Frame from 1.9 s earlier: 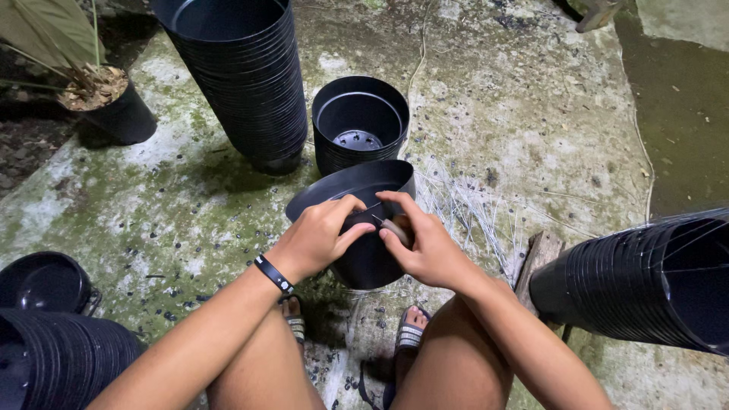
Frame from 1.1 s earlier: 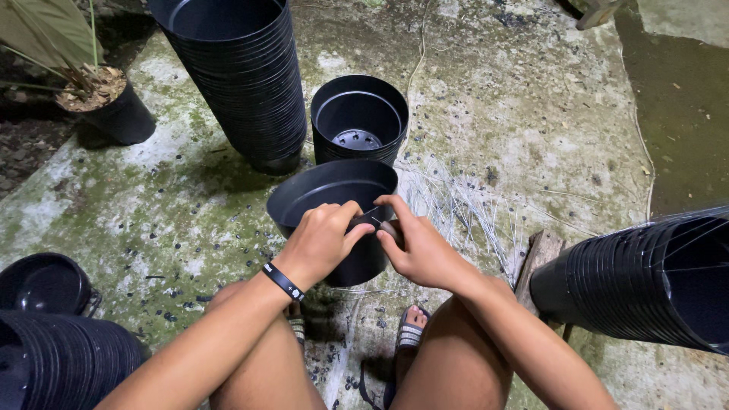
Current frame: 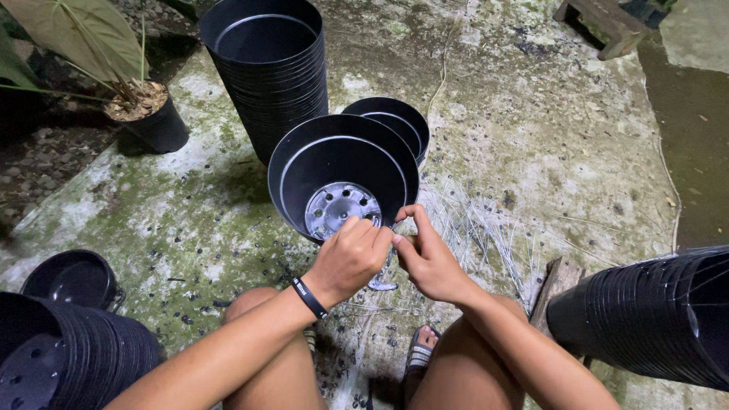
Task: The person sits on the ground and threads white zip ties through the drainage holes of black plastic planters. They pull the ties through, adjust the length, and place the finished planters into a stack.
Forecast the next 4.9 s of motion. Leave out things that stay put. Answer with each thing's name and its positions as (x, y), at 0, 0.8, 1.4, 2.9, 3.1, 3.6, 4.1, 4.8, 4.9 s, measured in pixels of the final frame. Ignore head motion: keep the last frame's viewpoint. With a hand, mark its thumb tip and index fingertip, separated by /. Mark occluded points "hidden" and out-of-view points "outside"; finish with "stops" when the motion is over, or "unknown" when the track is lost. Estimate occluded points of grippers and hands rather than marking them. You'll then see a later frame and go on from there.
black plastic planter: (343, 182) (341, 177) (342, 174) (340, 191) (305, 193) (375, 204) (387, 176) (379, 177) (377, 173)
wooden-handled awl: (407, 240) (405, 240) (405, 236) (398, 246) (400, 251) (456, 241) (430, 242) (412, 262) (417, 260)
left hand: (382, 242)/(379, 244) (382, 243)/(380, 244) (381, 244)/(380, 243) (377, 248)/(368, 241) (351, 222)/(339, 215) (328, 250)/(340, 241) (332, 221)/(328, 179) (349, 232)/(365, 216) (342, 229)/(362, 213)
right hand: (393, 237)/(393, 221) (394, 239)/(397, 218) (395, 236)/(396, 219) (392, 251)/(403, 246) (395, 255)/(408, 252) (434, 251)/(434, 207) (416, 233)/(424, 218) (388, 255)/(402, 216) (394, 257)/(411, 216)

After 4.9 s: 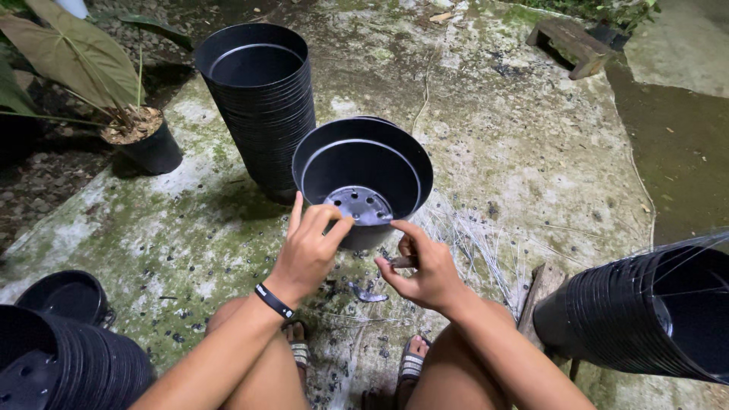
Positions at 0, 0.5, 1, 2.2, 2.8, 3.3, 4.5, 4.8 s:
black plastic planter: (362, 182) (353, 198) (364, 193) (375, 150) (372, 147) (352, 235) (321, 243) (328, 276)
wooden-handled awl: (402, 262) (414, 237) (396, 236) (401, 235) (399, 228) (401, 239) (553, 358) (553, 358)
left hand: (331, 235)/(350, 220) (335, 222)/(337, 205) (340, 229)/(343, 211) (350, 233)/(361, 228) (352, 242)/(363, 230) (357, 253)/(352, 236) (310, 293)/(303, 281) (303, 303)/(300, 278)
right hand: (381, 260)/(395, 221) (405, 241)/(411, 204) (385, 236)/(392, 199) (385, 230)/(392, 222) (385, 228)/(395, 222) (389, 240)/(396, 227) (539, 302)/(538, 295) (532, 364)/(539, 356)

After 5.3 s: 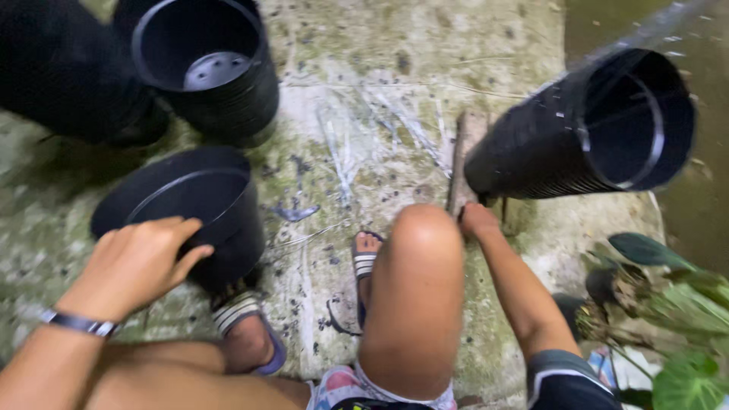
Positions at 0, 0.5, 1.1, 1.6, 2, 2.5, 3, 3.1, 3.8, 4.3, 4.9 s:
black plastic planter: (188, 216) (204, 236) (220, 227) (243, 222) (251, 208) (317, 236) stops
short thin wire strand: hidden hidden hidden hidden (423, 169) (419, 107) (277, 111) (276, 111) hidden hidden hidden
three-strand wire hanger with hook: hidden hidden hidden hidden hidden hidden hidden hidden hidden (422, 140) (446, 132)
left hand: (209, 251)/(197, 229) (201, 262)/(185, 239) (225, 245)/(208, 222) (248, 232)/(237, 210) (252, 222)/(250, 200) (300, 208)/(300, 173) (262, 142)/(269, 159) (252, 139)/(260, 159) (207, 184)/(198, 155) (206, 192)/(198, 169) (243, 189)/(231, 163)
right hand: (460, 214)/(464, 210) (380, 202)/(381, 188) (388, 193)/(392, 176) (405, 178)/(411, 163) (427, 181)/(432, 166) (452, 100)/(453, 100) (285, 83)/(289, 84) (301, 64)/(300, 61) (431, 98)/(435, 87) (426, 184)/(426, 170) (456, 111)/(457, 110)

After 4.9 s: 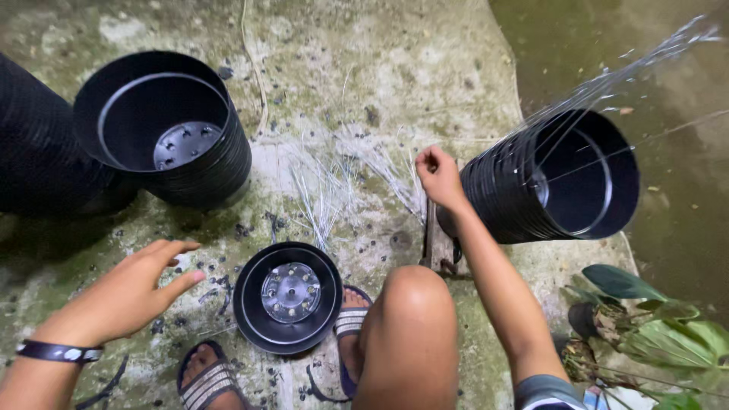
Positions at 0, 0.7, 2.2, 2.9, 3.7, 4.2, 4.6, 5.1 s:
three-strand wire hanger with hook: (412, 182) (222, 158) (66, 232) (129, 278) (144, 271) (123, 282) (110, 284) (146, 265)
left hand: (207, 276)/(195, 246) (217, 185)/(237, 192) outside (236, 252)/(229, 238) (215, 238)/(211, 231) (221, 237)/(216, 226) (219, 234)/(217, 225) (221, 211)/(218, 206)
right hand: (419, 164)/(420, 164) (201, 169)/(194, 151) (217, 259)/(233, 272) (249, 248)/(245, 245) (236, 244)/(229, 222) (231, 237)/(225, 230) (231, 234)/(237, 228) (227, 212)/(237, 209)

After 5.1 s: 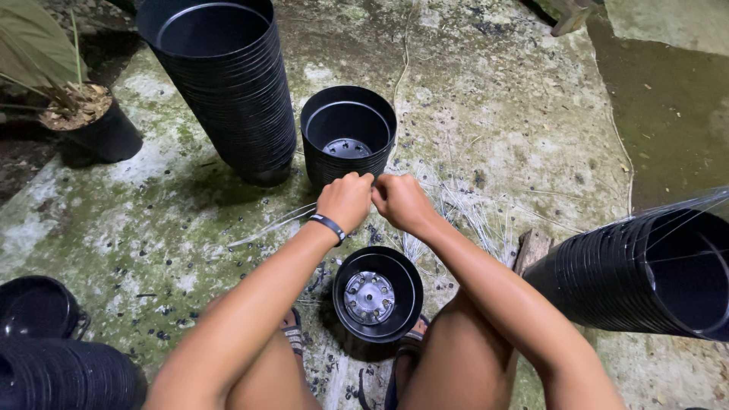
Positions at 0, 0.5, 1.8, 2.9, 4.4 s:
three-strand wire hanger with hook: (298, 214) (389, 202) (371, 260) (372, 219) (378, 228)
left hand: (369, 190)/(366, 187) (374, 216)/(373, 215) (378, 258)/(384, 261) (377, 204)/(370, 208) (384, 235)/(382, 204)
right hand: (374, 191)/(379, 193) (411, 197)/(417, 199) (460, 195)/(465, 198) (378, 236)/(377, 226) (380, 218)/(384, 223)

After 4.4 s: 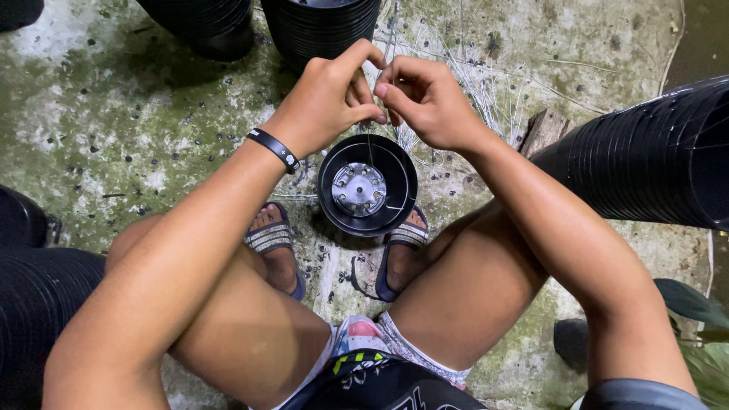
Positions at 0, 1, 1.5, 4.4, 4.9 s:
three-strand wire hanger with hook: (375, 102) (367, 74) (337, 60) hidden (254, 31)
left hand: (382, 112)/(381, 68) (378, 57)/(371, 65) (337, 35)/(332, 49) unknown
right hand: (378, 89)/(382, 96) (369, 109)/(378, 114) (377, 121)/(379, 128) (417, 91)/(410, 108) (424, 140)/(424, 156)

